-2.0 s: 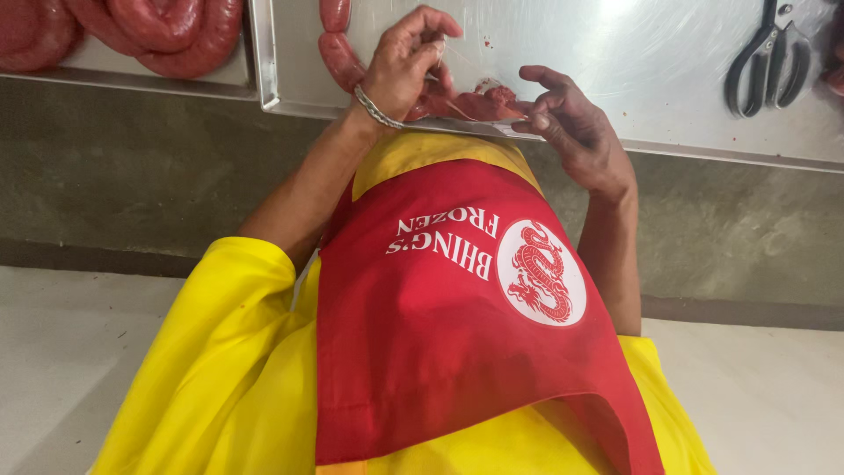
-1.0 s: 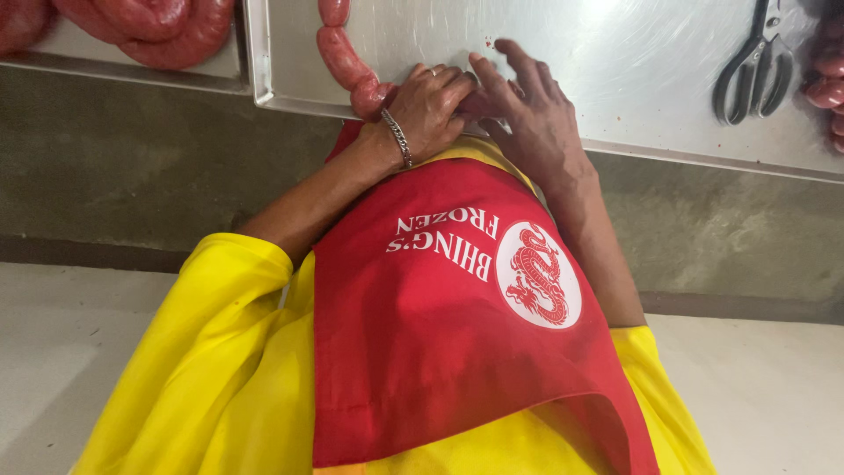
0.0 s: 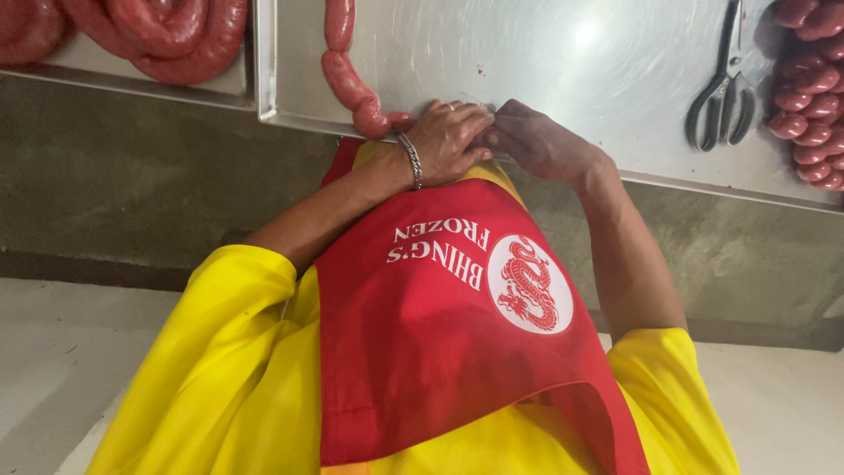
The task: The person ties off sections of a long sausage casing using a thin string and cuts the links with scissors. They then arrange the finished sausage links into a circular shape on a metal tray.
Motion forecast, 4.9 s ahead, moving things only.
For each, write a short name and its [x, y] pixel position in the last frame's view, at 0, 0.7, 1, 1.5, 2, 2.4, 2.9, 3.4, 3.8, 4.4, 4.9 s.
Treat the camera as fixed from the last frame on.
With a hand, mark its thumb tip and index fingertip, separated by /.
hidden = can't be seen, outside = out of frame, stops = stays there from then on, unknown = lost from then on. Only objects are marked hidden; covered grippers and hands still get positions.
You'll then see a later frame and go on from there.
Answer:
long stuffed sausage casing: [351, 84] [305, 55] [309, 46] [306, 49] [337, 50] [328, 63] [336, 55] [321, 55] [331, 47] stops
thin white string: hidden hidden hidden hidden hidden hidden hidden hidden [450, 134] [558, 102] [553, 141]
left hand: [487, 157]/[491, 118] [489, 151]/[489, 153] [494, 137]/[486, 147] [486, 115]/[482, 127] [497, 116]/[497, 131] [491, 119]/[492, 132] [514, 147]/[512, 128] [480, 111]/[477, 122] [457, 46]/[466, 59] [494, 97]/[496, 111] [485, 77]/[488, 98]
right hand: [491, 140]/[483, 132] [502, 146]/[495, 148] [527, 138]/[510, 152] [835, 19]/[801, 23] unknown

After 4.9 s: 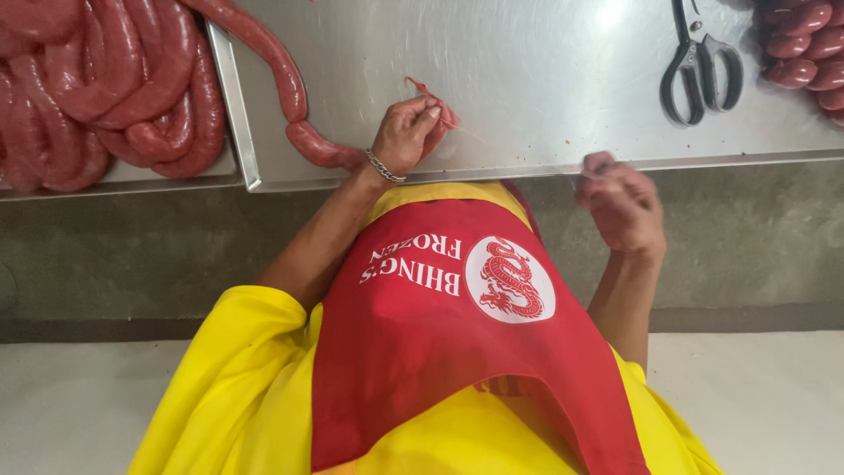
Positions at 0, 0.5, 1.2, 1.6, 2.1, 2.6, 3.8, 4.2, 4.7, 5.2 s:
long stuffed sausage casing: [302, 132] [307, 129] [293, 138] [285, 115] [299, 78] [335, 60] [141, 190] stops
black-handled scissors: [698, 55] [698, 55] [698, 55] [680, 39] [570, 87] [518, 93] [536, 66] [487, 47] [273, 119] [273, 119]
large bunch of sausage links: [807, 53] [807, 53] [807, 53] [807, 53] [807, 53] [807, 53] [807, 53] [807, 53] [807, 53] [637, 25]
thin white string: [514, 148] [545, 173] [627, 202] hidden hidden hidden hidden hidden [246, 167] [246, 167]
small scrap of casing: hidden hidden hidden hidden hidden hidden hidden [455, 68] [592, 124] [762, 84]
left hand: [437, 109]/[446, 126] [421, 96]/[426, 104] [439, 95]/[438, 100] [425, 30]/[427, 47] [444, 5]/[446, 21] [490, 15]/[488, 24] [455, 5]/[450, 8] [449, 84]/[459, 75] [529, 104]/[536, 100] [518, 59]/outside
right hand: [604, 181]/[593, 182] [651, 217]/[639, 217] [724, 192]/[744, 195] [677, 79]/[695, 67] [578, 145]/[570, 114] [502, 147]/[541, 106] [519, 96]/[555, 78] [485, 101]/[501, 46] [611, 140]/[613, 125] [833, 70]/[832, 61]

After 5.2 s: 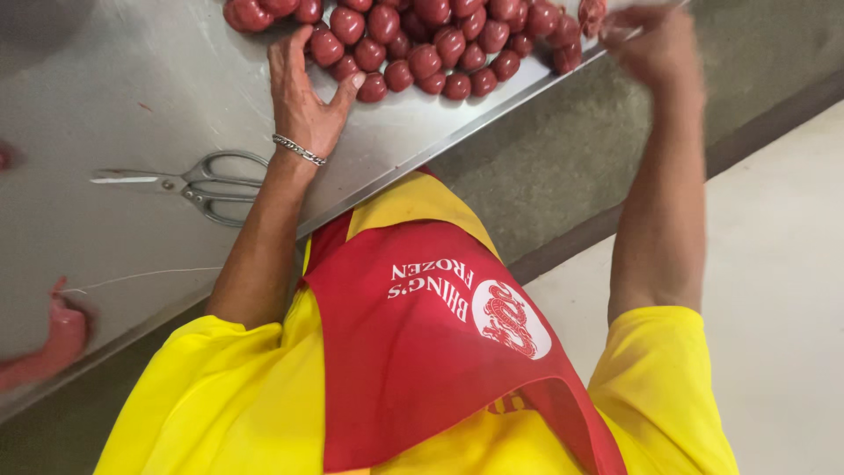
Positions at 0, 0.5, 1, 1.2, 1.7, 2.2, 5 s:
large bunch of sausage links: [415, 42] [357, 44] [326, 42] [311, 44] [298, 64] [283, 78] hidden
left hand: [362, 81]/[313, 32] [353, 101]/[274, 32] [345, 98]/[303, 23] [341, 100]/[311, 32] [332, 124]/[306, 61] [335, 116]/[308, 71] [205, 22]/outside
right hand: outside [460, 108]/[426, 14] [408, 104]/[367, 13] [385, 123]/[346, 27] [372, 149]/[321, 70] [364, 151]/[315, 79] [659, 9]/outside

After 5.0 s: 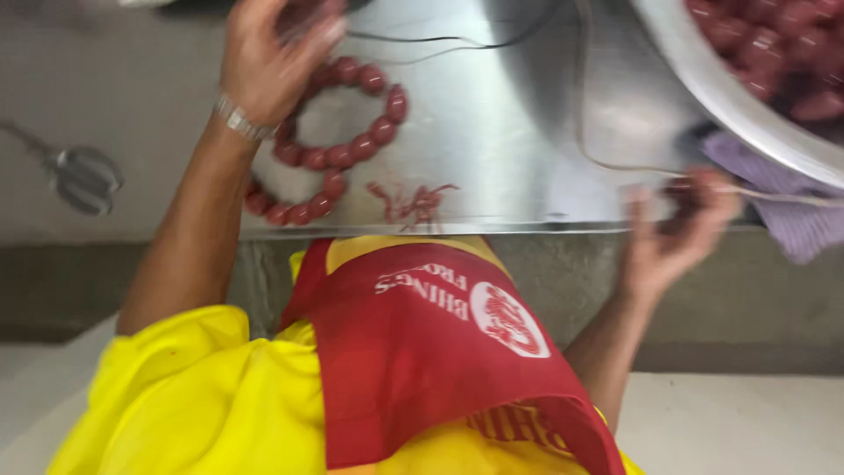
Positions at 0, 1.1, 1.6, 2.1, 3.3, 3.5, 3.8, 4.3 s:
long stuffed sausage casing: outside outside outside outside outside [163, 78] [118, 143] [80, 181]
black-handled scissors: [69, 169] [69, 169] [69, 169] [69, 169] [301, 76] [345, 89] [378, 121] [355, 158]
short chain of sausage links: [330, 142] [428, 90] [407, 102] hidden hidden hidden hidden hidden
left hand: [300, 64]/[289, 44] [357, 118]/[371, 101] [341, 142]/[335, 100] [269, 208]/[270, 199] [305, 104]/[272, 74] [307, 106]/[282, 76] [258, 160]/[249, 150] [257, 212]/[259, 207]
right hand: [621, 185]/[676, 170] [370, 154]/[377, 87] [408, 104]/[397, 27] unknown

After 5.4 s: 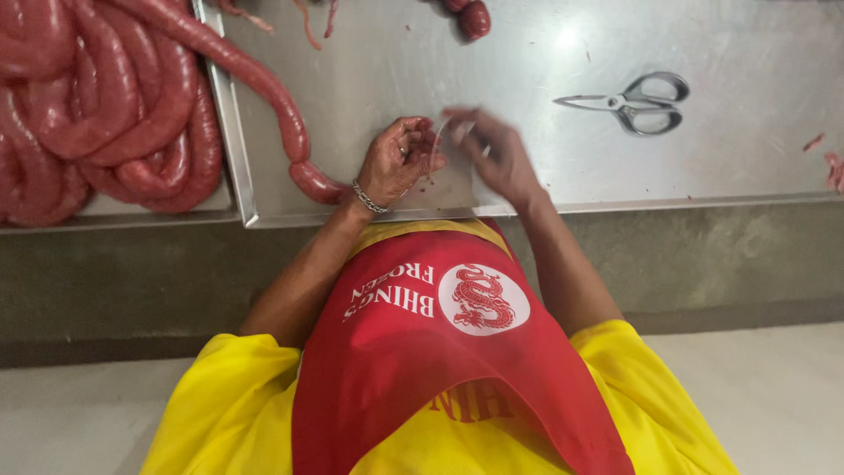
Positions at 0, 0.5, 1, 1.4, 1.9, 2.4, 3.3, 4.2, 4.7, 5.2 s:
long stuffed sausage casing: [303, 172] [306, 161] [310, 164] [312, 168] [308, 161] [304, 159] [298, 157] [309, 127] [364, 141] [338, 157]
thin white string: [438, 139] hidden hidden hidden hidden [433, 168] [549, 170] [646, 98] stops
left hand: [438, 159]/[433, 128] [431, 154]/[441, 150] [423, 128]/[435, 135] [443, 149]/[448, 144] [436, 156]/[412, 97] [443, 181]/[447, 139] [410, 182]/[402, 117] [275, 120]/[253, 65] [357, 158]/[331, 131] [406, 163]/[402, 156]
right hand: [444, 145]/[441, 135] [453, 156]/[454, 163] [477, 187]/[475, 188] [440, 177]/[441, 165] [443, 165]/[451, 154] [449, 155]/[447, 151] [670, 170]/[681, 167] [386, 181]/[367, 148] [546, 115]/[523, 130] [474, 167]/[500, 119]

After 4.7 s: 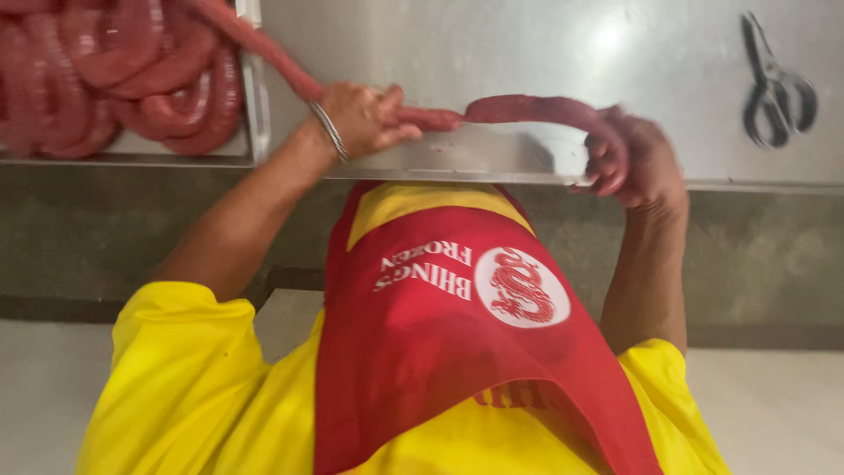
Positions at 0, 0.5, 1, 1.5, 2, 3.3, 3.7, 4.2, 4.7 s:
long stuffed sausage casing: [429, 119] [393, 134] [455, 146] [408, 141] [459, 151] [413, 166] [424, 170] [429, 152] [509, 135]
left hand: [415, 136]/[390, 105] [462, 145]/[457, 137] [470, 161]/[455, 142] [354, 164]/[325, 145] [441, 195]/[409, 168] [401, 190]/[362, 183] [389, 201]/[354, 189] [407, 184]/[386, 174] [438, 165]/[424, 165]
right hand: [628, 106]/[597, 120] [539, 156]/[577, 106] [472, 137]/[482, 133] [529, 122]/[546, 124] [694, 47]/[714, 32] [479, 121]/[504, 129] [546, 109]/[571, 112] [524, 150]/[522, 89] [434, 166]/[438, 151]

